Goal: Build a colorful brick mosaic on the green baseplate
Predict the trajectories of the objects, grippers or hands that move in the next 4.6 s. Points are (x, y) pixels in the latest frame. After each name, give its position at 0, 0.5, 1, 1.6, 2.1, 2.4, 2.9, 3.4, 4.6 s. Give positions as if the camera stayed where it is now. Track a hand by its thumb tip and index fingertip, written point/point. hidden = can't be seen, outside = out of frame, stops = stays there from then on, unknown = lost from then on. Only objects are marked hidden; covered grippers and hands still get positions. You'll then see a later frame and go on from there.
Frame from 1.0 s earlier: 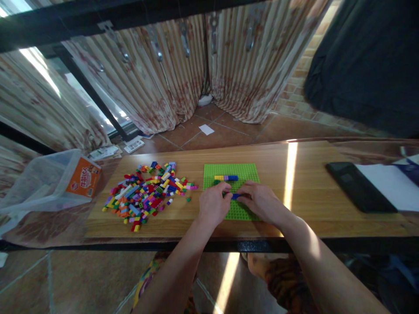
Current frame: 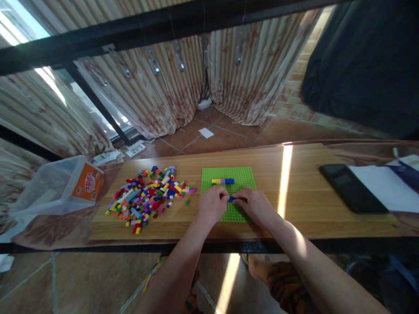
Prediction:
left hand: (226, 197)/(229, 200) (196, 181)/(201, 179) (226, 199)/(228, 198) (229, 204)/(232, 203) (231, 206)/(231, 202) (233, 206)/(230, 203) (191, 186)/(198, 184) (124, 190)/(124, 187) (205, 189)/(206, 182)
right hand: (234, 199)/(231, 201) (241, 186)/(238, 188) (236, 197)/(235, 198) (236, 201)/(235, 201) stops

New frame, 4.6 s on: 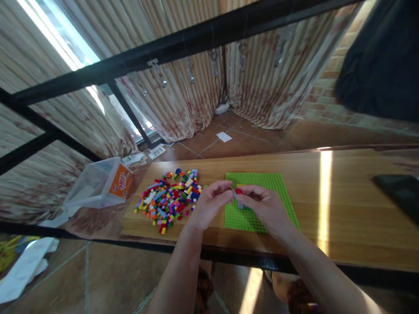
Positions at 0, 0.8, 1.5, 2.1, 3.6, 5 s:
gray brick: (234, 194) (224, 194) (216, 194) (258, 187) (264, 199) (263, 198)
red brick: (239, 191) (222, 201) hidden hidden (211, 201) (211, 201)
left hand: (236, 195)/(235, 188) (201, 184)/(203, 183) (216, 195)/(215, 189) (240, 195)/(243, 189) (255, 207)/(261, 188) (253, 204)/(249, 188)
right hand: (235, 196)/(235, 194) (220, 205)/(218, 201) (220, 198)/(217, 189) (258, 190)/(257, 183) (265, 196)/(260, 195) (264, 196)/(264, 195)

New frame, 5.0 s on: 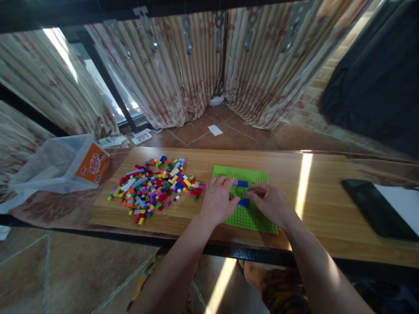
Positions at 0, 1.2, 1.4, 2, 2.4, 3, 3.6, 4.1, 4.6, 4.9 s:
left hand: (237, 198)/(235, 182) (240, 194)/(245, 191) (240, 194)/(246, 191) (244, 193)/(246, 192) (244, 193)/(245, 192) (244, 194)/(245, 192) (241, 188)/(244, 188) (206, 176)/(213, 171) (183, 188)/(192, 183) (164, 182)/(171, 178)
right hand: (249, 191)/(249, 190) (247, 191)/(246, 190) (250, 189)/(246, 192) (250, 188)/(246, 192) (251, 188)/(247, 193) (250, 188)/(247, 193) (253, 187)/(249, 194) (248, 186)/(246, 189) (231, 203)/(226, 200) (235, 203)/(228, 201)

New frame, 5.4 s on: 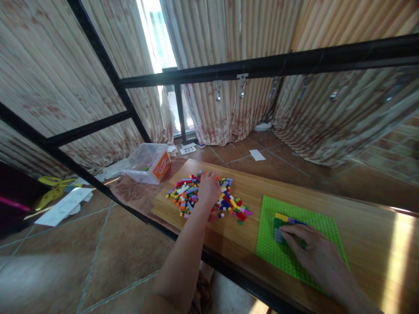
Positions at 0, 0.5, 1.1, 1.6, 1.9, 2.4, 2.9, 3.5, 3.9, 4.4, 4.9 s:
orange brick: hidden hidden (274, 211) (252, 194) (257, 199) (265, 205) (298, 226) (309, 241) stops
green brick: hidden hidden (280, 213) (253, 217) hidden hidden hidden (248, 220) stops
left hand: (215, 181)/(219, 174) (214, 182)/(219, 180) (274, 216)/(280, 210) (259, 198)/(257, 194) (263, 204)/(260, 196) (270, 208)/(268, 202) (303, 230)/(299, 226) (296, 231)/(301, 232) (300, 234)/(305, 236) (297, 235)/(302, 232) (299, 233)/(302, 230)
right hand: (282, 234)/(278, 232) (282, 234)/(277, 233) (276, 218)/(273, 206) (262, 227)/(251, 219) (241, 222)/(235, 218) (272, 223)/(265, 221) (300, 231)/(294, 222) (313, 241)/(305, 238) (310, 242)/(303, 238) (314, 239)/(307, 237) (314, 240)/(305, 236)

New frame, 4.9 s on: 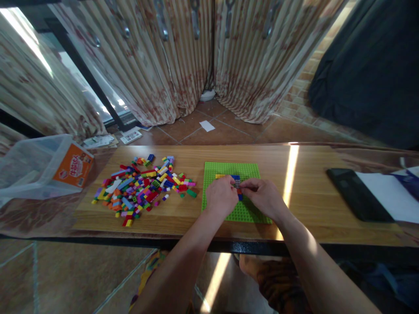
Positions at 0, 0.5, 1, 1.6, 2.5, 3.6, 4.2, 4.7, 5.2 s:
yellow brick: hidden hidden hidden hidden hidden hidden hidden (191, 187) (185, 193)
left hand: (232, 188)/(235, 184) (232, 189)/(235, 185) (233, 189)/(235, 184) (235, 190)/(235, 186) (241, 194)/(238, 187) (198, 170)/(201, 166) (178, 181)/(179, 174) (192, 180)/(195, 185) (186, 200)/(188, 189)
right hand: (243, 189)/(237, 188) (243, 189)/(238, 188) (244, 189)/(238, 187) (244, 190)/(238, 190) (242, 193)/(240, 193) (242, 187)/(242, 186) (236, 186)/(236, 187) (212, 190)/(211, 189) (193, 197)/(194, 197)

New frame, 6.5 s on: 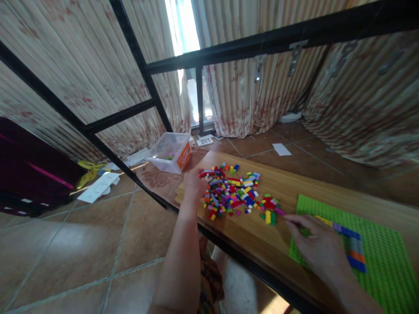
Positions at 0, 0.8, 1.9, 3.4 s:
left hand: (206, 178)/(206, 171) (220, 181)/(225, 177) (222, 183)/(223, 181) (219, 179)/(222, 175)

